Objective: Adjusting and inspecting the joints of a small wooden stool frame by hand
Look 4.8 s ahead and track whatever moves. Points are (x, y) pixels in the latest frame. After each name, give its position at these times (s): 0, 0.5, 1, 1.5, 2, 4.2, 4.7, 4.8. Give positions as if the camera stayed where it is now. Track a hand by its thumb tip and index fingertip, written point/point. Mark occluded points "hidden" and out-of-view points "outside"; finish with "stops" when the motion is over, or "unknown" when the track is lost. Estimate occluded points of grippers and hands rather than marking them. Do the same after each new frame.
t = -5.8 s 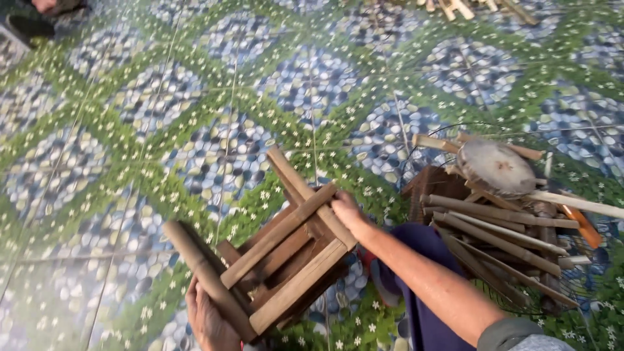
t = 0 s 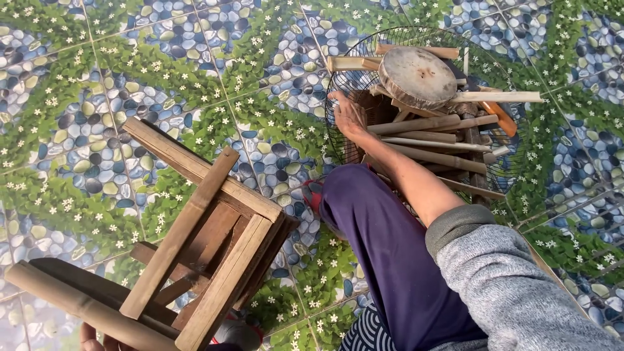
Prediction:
small wooden stool frame: hidden hidden (172, 252) (184, 246) (172, 255) (146, 288) (149, 294) (149, 295)
bamboo crosspiece slat: hidden hidden (182, 227) (183, 222) (185, 212) hidden hidden hidden
right hand: (340, 107)/(329, 97) (344, 113)/(336, 104) (336, 108)/(334, 90) (231, 130)/(223, 127) (225, 148)/(217, 131) unknown

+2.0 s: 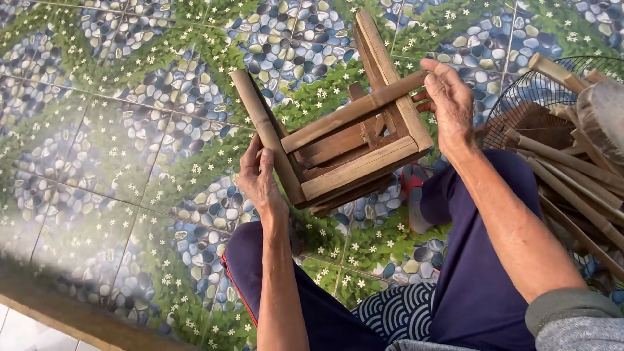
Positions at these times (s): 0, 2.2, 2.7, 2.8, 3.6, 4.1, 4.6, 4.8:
small wooden stool frame: (333, 135) (304, 145) (300, 152) (299, 152) (335, 140) stops

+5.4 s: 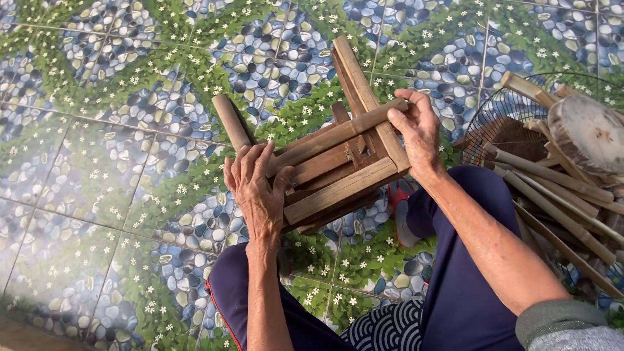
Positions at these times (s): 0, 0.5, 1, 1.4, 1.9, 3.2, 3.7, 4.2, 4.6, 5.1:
left hand: (293, 167)/(271, 143) (303, 168)/(286, 144) (294, 170)/(287, 150) (293, 171)/(286, 150) (235, 163)/(222, 143) (241, 165)/(228, 150) (241, 164)/(228, 149) (241, 164)/(228, 149) (242, 166)/(227, 148) (245, 165)/(235, 150)

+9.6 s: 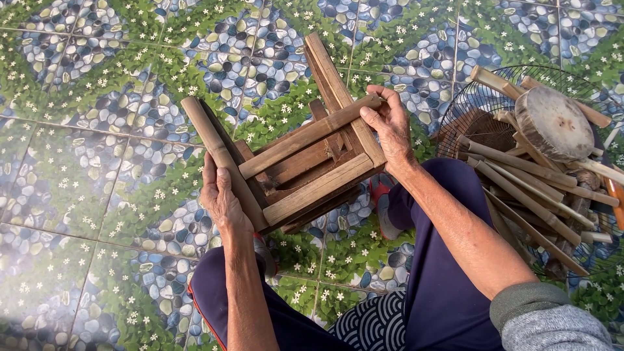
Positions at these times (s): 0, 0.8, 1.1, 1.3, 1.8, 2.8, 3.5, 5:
right hand: (361, 106)/(370, 87) (351, 124)/(373, 84) (346, 132)/(371, 82) (345, 131)/(372, 79) (347, 131)/(372, 80) (352, 129)/(373, 78) stops

